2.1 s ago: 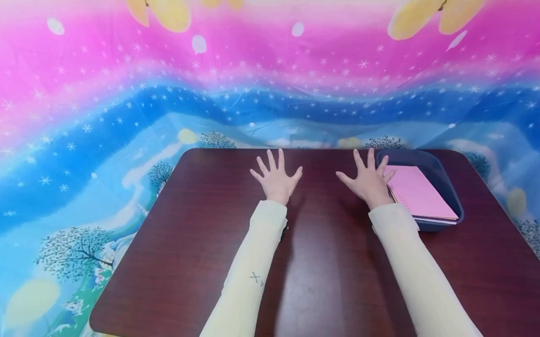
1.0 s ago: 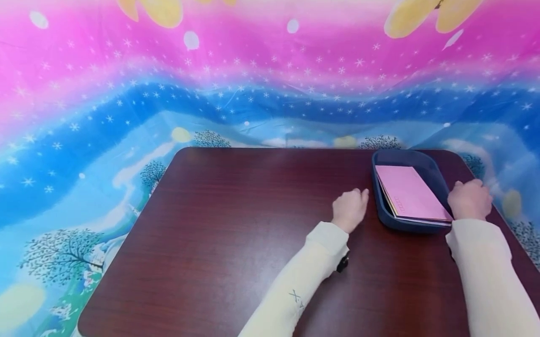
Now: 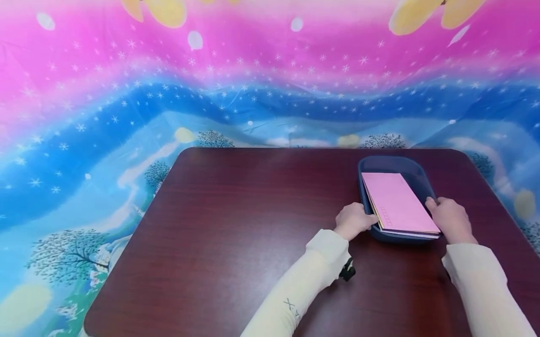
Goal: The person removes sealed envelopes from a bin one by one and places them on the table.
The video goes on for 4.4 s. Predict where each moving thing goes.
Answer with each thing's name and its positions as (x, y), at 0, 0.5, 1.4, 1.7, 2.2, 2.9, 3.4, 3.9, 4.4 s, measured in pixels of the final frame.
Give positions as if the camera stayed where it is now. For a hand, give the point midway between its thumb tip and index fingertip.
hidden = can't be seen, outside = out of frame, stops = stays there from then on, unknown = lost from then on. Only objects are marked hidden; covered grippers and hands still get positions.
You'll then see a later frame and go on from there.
dark blue plastic bin: (398, 200) (376, 207) (342, 209) (329, 210) (313, 208) (310, 208) stops
pink envelope: (397, 201) (375, 210) (341, 211) (328, 212) (313, 211) (309, 210) (310, 211) (335, 176) (318, 204)
left hand: (375, 221) (351, 230) (310, 215) (299, 208) (285, 206) (282, 205) stops
right hand: (437, 203) (415, 213) (376, 213) (363, 214) (346, 212) (331, 226) (336, 228) (364, 199) (349, 215)

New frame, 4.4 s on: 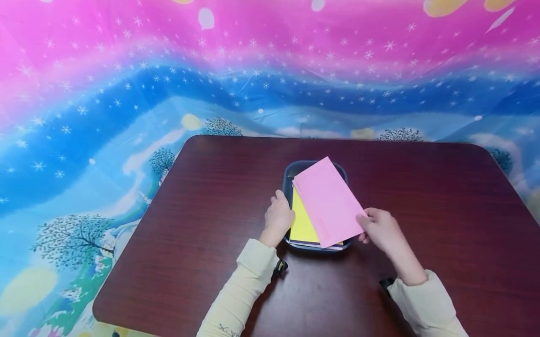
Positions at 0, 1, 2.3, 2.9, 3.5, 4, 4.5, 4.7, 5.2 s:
pink envelope: (330, 201) (357, 158) (362, 169) stops
pink envelope: hidden (321, 210) (321, 210) (321, 210) (321, 210) (319, 210) (321, 209) (326, 207) (363, 172)
right hand: (363, 216) (382, 189) (379, 190) (377, 189) (362, 206) (354, 245) (353, 239) (363, 224) (408, 197)

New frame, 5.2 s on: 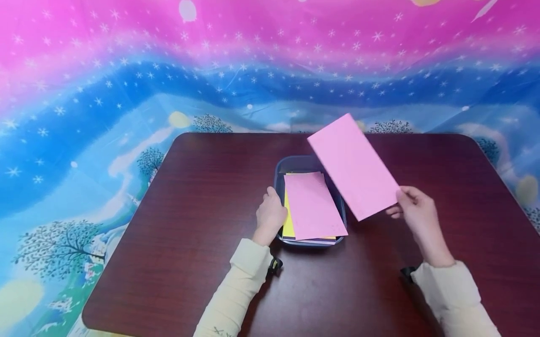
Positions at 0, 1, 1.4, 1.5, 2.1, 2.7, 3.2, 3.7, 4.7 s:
pink envelope: (354, 167) (397, 165) stops
right hand: (398, 191) (424, 187) (421, 189) (421, 189) (421, 188) (421, 188) (412, 184) (337, 201) (340, 211)

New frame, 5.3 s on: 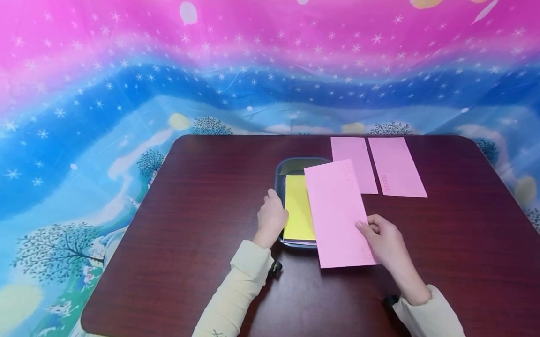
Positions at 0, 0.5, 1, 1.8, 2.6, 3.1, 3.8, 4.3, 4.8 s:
pink envelope: (340, 213) (379, 216) (372, 242) (373, 241) (373, 240) (381, 239) stops
yellow envelope: (298, 208) (298, 208) (298, 208) (298, 208) (298, 208) (298, 208) (298, 208) (316, 204) (319, 202)
right hand: (364, 225) (401, 233) (395, 256) (395, 252) (396, 254) (394, 243) (332, 218) (330, 229) (334, 222)

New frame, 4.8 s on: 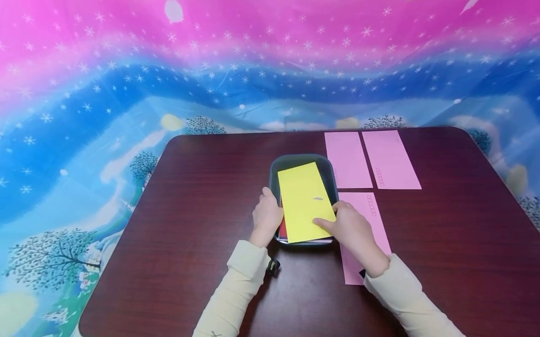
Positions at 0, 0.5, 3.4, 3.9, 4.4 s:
yellow envelope: (306, 202) (326, 203) (420, 239) stops
right hand: (328, 218) (356, 216) (455, 264) stops

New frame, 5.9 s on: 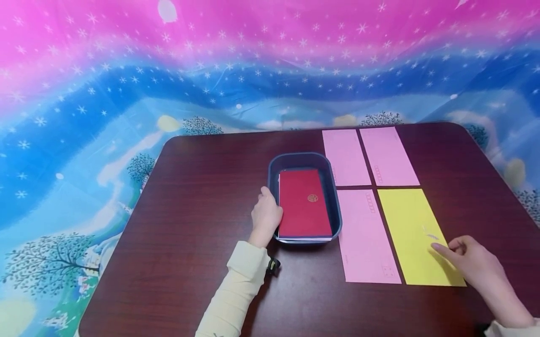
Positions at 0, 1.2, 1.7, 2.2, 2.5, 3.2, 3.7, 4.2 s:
red envelope with gold emblem: (304, 202) (304, 202) (307, 201) (314, 200) (327, 185) (438, 170) (466, 180) hidden
right hand: (442, 243) (329, 236) (334, 229) (340, 222) (363, 211) (484, 201) (513, 206) unknown

